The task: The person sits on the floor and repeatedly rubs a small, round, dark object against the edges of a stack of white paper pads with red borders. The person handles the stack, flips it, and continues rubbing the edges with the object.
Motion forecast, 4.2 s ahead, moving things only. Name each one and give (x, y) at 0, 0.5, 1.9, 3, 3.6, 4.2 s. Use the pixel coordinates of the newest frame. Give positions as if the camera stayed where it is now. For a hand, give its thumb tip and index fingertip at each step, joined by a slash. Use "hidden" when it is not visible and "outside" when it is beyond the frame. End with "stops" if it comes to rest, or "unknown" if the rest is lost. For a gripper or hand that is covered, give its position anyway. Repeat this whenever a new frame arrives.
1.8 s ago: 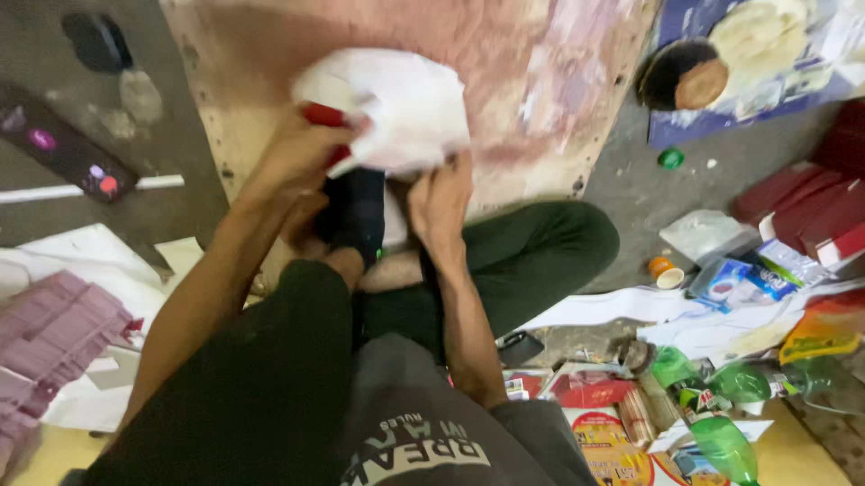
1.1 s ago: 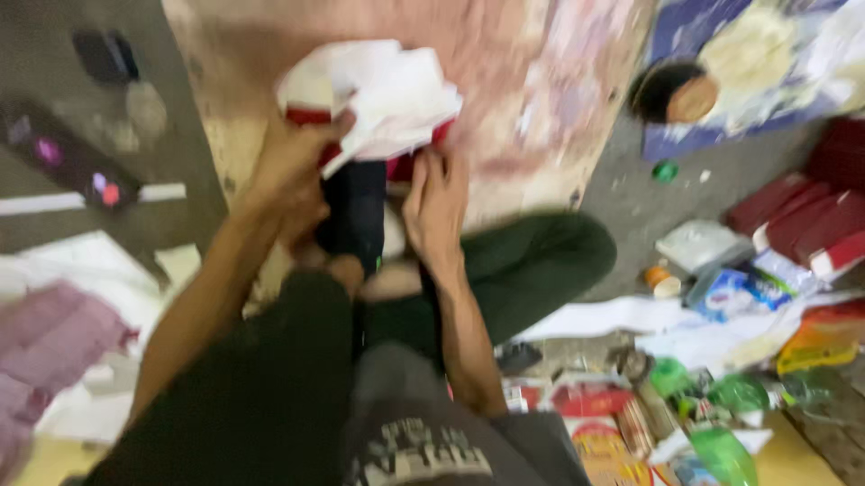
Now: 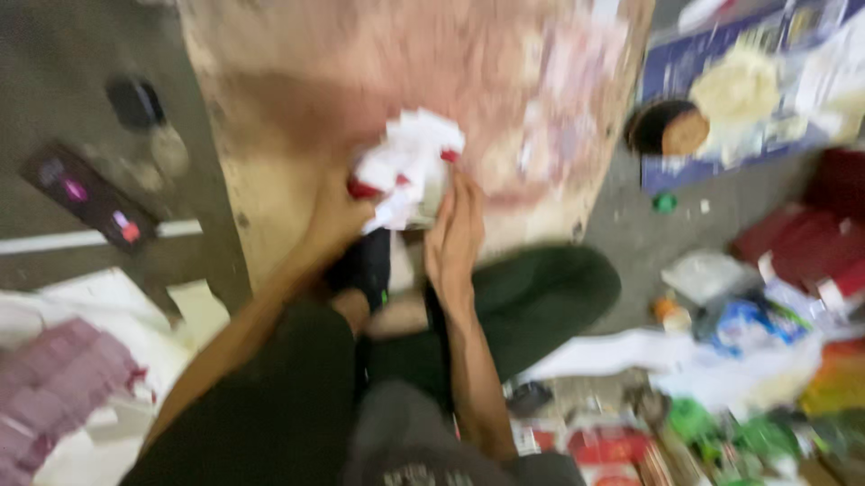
bunch of white and red paper carton blanks: (397, 178) (396, 180) (384, 185) (370, 153) (326, 138) (407, 197)
left hand: (382, 180)/(377, 148) (375, 178)/(369, 145) (367, 177)/(360, 143) (347, 165)/(338, 129) (314, 144)/(292, 98) (375, 194)/(372, 150)
right hand: (448, 200)/(452, 181) (443, 204)/(453, 175) (430, 200)/(428, 182) (413, 212)/(419, 188) (422, 274)/(413, 255) (449, 201)/(450, 178)

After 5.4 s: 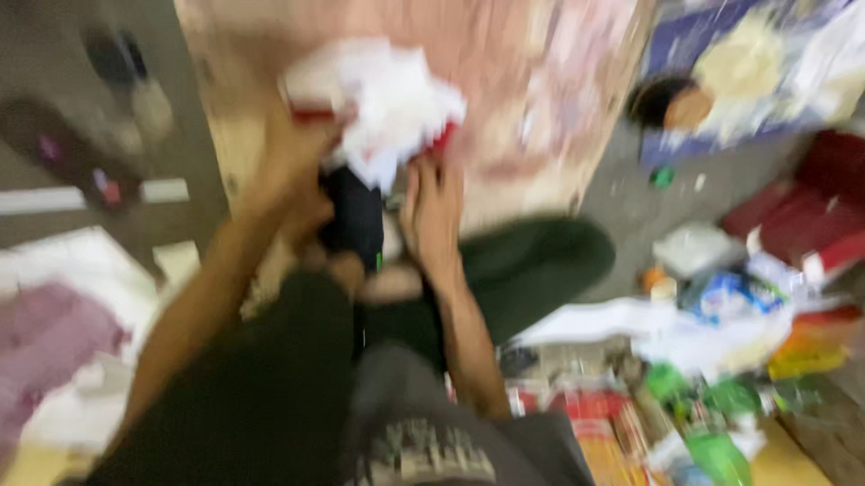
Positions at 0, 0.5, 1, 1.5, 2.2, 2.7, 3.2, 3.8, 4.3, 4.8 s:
bunch of white and red paper carton blanks: (365, 103) (328, 95) (336, 123) (292, 77) (405, 77) (408, 88) (422, 112) (404, 84) (398, 80) (381, 102)
left hand: (354, 115)/(347, 91) (316, 105)/(316, 83) (301, 117)/(299, 87) (299, 106)/(300, 78) (398, 111)/(401, 105) (392, 102)/(380, 83) (393, 114)/(377, 88) (392, 107)/(375, 83) (393, 108)/(374, 82) (388, 133)/(371, 105)
right hand: (425, 172)/(429, 157) (401, 167)/(419, 143) (406, 138)/(419, 113) (418, 116)/(432, 98) (439, 160)/(447, 143) (445, 162)/(457, 139) (455, 162)/(466, 140) (444, 166)/(450, 144) (452, 170)/(458, 156) (432, 178)/(437, 157)

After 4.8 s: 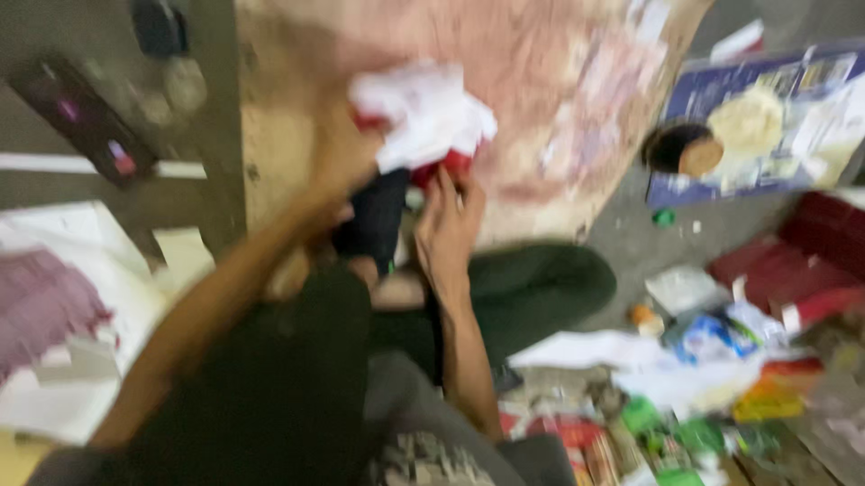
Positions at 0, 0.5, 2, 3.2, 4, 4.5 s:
bunch of white and red paper carton blanks: (409, 111) (409, 118) (418, 153) (409, 138) (337, 80) (407, 142)
left hand: (413, 142)/(398, 112) (409, 149)/(393, 115) (401, 161)/(396, 148) (402, 165)/(382, 127) (364, 123)/(360, 104) (383, 143)/(379, 115)
right hand: (447, 190)/(454, 171) (448, 190)/(456, 168) (438, 185)/(467, 171) (447, 191)/(456, 168) (423, 199)/(434, 178) (436, 188)/(447, 170)

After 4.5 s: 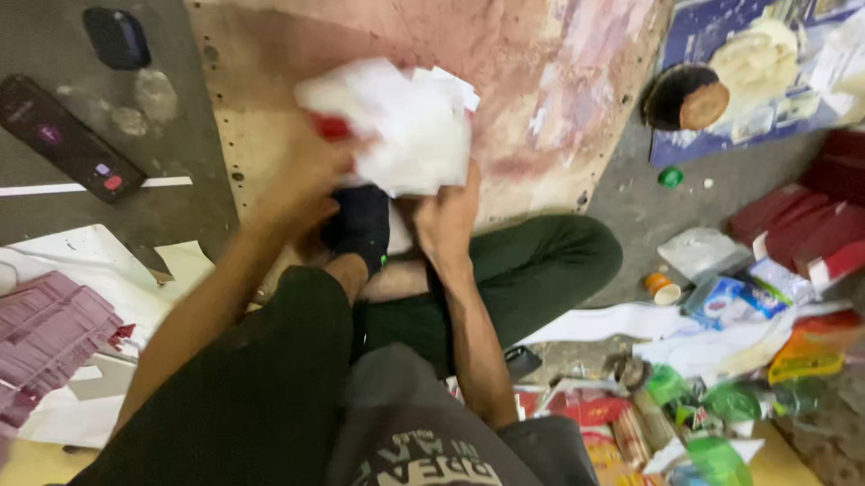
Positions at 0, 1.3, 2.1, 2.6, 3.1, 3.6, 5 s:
left hand: (364, 131)/(357, 102) (381, 139)/(362, 114) (387, 142)/(364, 105) (391, 141)/(365, 102) (394, 143)/(365, 98) (387, 138)/(355, 93) (385, 134)/(353, 94)

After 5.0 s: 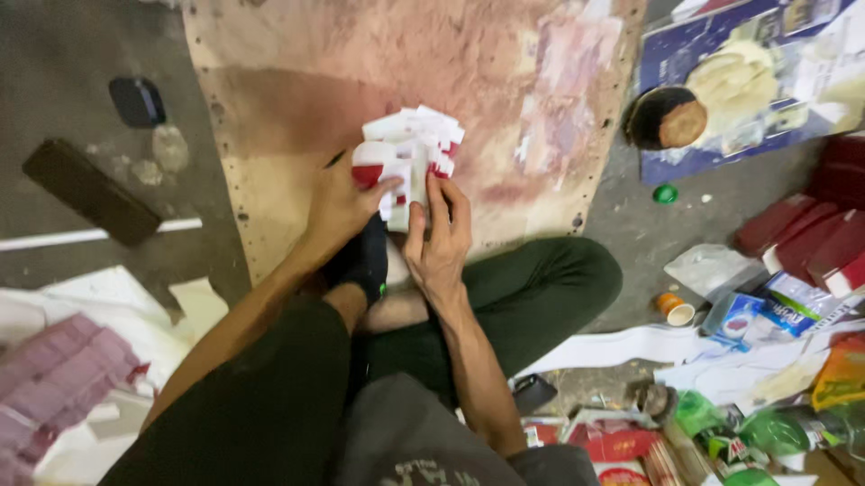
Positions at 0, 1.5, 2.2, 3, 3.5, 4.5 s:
bunch of white and red paper carton blanks: (389, 173) (371, 157) (347, 150) (379, 177) (387, 173) hidden
left hand: (383, 171)/(352, 138) (383, 183)/(365, 161) (357, 156)/(341, 145) (363, 169)/(353, 150) (383, 170)/(353, 144) (397, 175)/(389, 136)
right hand: (414, 205)/(425, 180) (415, 205)/(421, 184) (412, 209)/(427, 181) (405, 206)/(433, 182) (412, 216)/(421, 195) (431, 199)/(429, 170)

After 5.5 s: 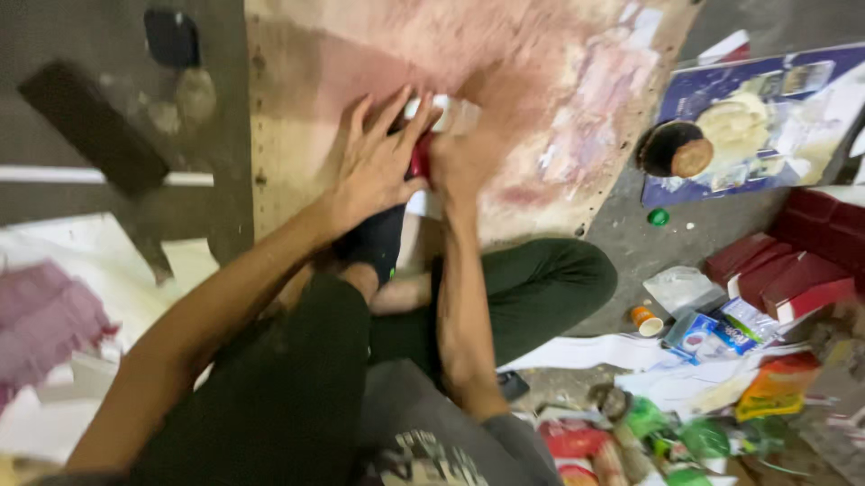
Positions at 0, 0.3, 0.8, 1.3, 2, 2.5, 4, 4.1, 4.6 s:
stack of folded red and white paper cartons: (430, 149) (453, 141) (433, 126) (460, 136) (478, 122) (448, 139) (434, 112) (436, 110) (433, 132)
left hand: (441, 183)/(441, 87) (435, 186)/(462, 82) (421, 78)/(433, 26) (447, 135)/(449, 126) (464, 187)/(487, 83) (461, 184)/(486, 84) (446, 158)/(423, 34) (446, 164)/(425, 41) (427, 104)/(438, 82)
right hand: (472, 116)/(548, 86) (459, 144)/(508, 130) (432, 145)/(479, 97) (475, 132)/(489, 101) (530, 155)/(527, 101) (555, 193)/(536, 108) (517, 165)/(521, 89) (518, 174)/(516, 94) (409, 156)/(447, 103)

